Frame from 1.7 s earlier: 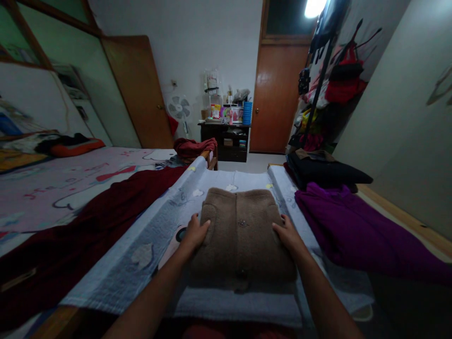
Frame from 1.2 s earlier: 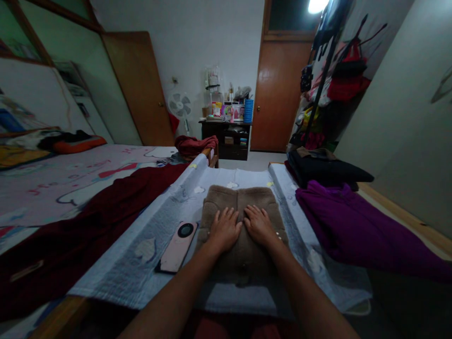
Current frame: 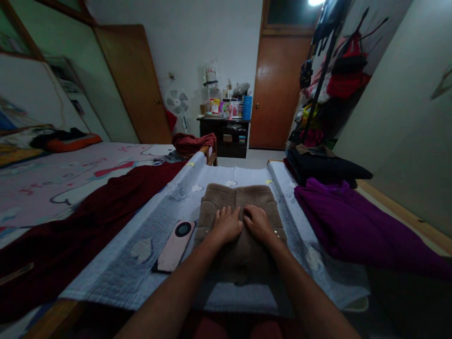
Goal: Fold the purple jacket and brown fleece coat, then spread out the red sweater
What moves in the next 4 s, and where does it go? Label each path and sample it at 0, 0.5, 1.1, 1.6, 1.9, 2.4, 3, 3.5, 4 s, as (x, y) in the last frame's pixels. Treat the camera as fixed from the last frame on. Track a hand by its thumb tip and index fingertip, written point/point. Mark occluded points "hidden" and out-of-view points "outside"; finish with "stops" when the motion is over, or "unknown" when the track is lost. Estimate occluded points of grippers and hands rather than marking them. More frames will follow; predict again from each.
left hand: (240, 221)/(239, 208) (257, 224)/(252, 211) (256, 225)/(251, 211) (257, 225)/(251, 211) (257, 225)/(251, 211) (253, 224)/(250, 210) (236, 217)/(235, 208) unknown
right hand: (247, 216)/(243, 208) (275, 205)/(271, 200) (269, 206)/(270, 206) unknown

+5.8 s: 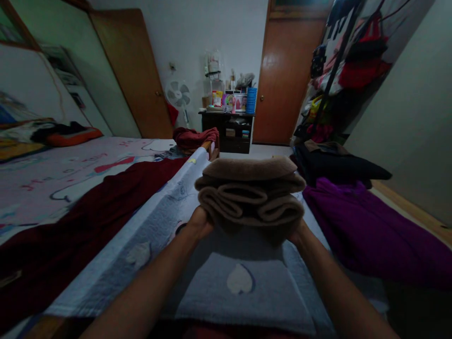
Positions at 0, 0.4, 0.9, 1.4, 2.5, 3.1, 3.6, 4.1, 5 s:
brown fleece coat: (250, 193) (247, 215) (249, 224) (248, 225) stops
left hand: (218, 196)/(224, 196) (203, 225)/(225, 222) (213, 254)/(222, 255) (235, 249)/(236, 234) (242, 207)/(241, 202) (242, 201)/(245, 194) (253, 216)/(255, 203) (216, 213)/(212, 203) (211, 220)/(207, 212)

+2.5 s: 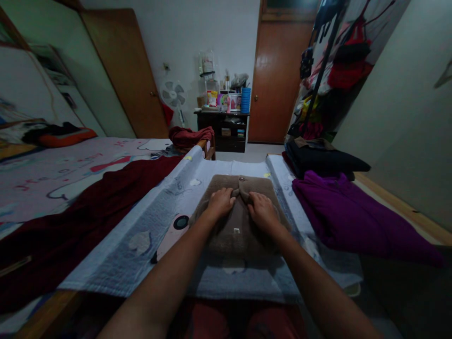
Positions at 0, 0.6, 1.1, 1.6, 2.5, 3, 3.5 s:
left hand: (235, 198)/(235, 194) (235, 192)/(238, 187) (245, 206)/(247, 195) (211, 205)/(207, 196) (207, 211)/(203, 205) (219, 220)/(214, 208) (210, 231)/(196, 221)
right hand: (250, 205)/(249, 196) (253, 201)/(248, 194) (248, 211)/(253, 197) (275, 214)/(282, 207) (274, 213)/(274, 208) (262, 212)/(268, 201) (264, 201)/(272, 192)

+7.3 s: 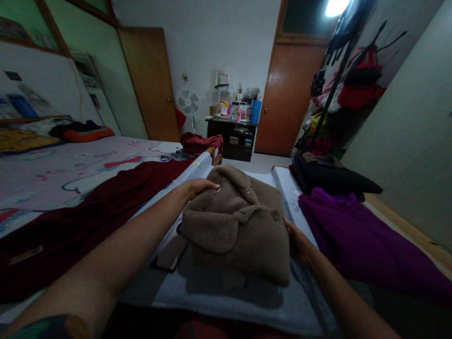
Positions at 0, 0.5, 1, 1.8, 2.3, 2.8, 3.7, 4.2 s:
brown fleece coat: (239, 224) (245, 231) (245, 229) (246, 231) (243, 227) (240, 234) stops
right hand: (280, 218)/(267, 226) (268, 254)/(250, 259) (287, 235)/(285, 238) (273, 210)/(269, 217) (274, 216)/(268, 216) (274, 226)/(270, 223) (273, 225)/(279, 212) (254, 227)/(247, 222)

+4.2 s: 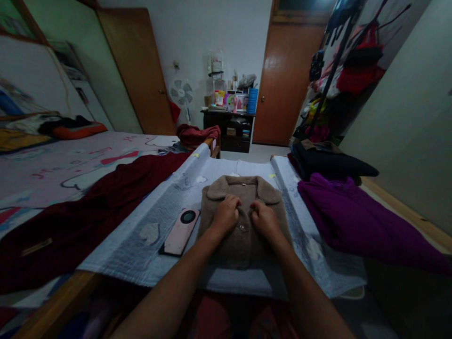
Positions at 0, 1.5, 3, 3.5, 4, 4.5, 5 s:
left hand: (234, 210)/(241, 207) (252, 220)/(246, 208) (237, 182)/(233, 179) (238, 182)/(235, 179) (242, 185)/(242, 179) (242, 182)/(236, 182) unknown
right hand: (255, 212)/(249, 209) (260, 202)/(260, 197) (255, 203)/(260, 191) stops

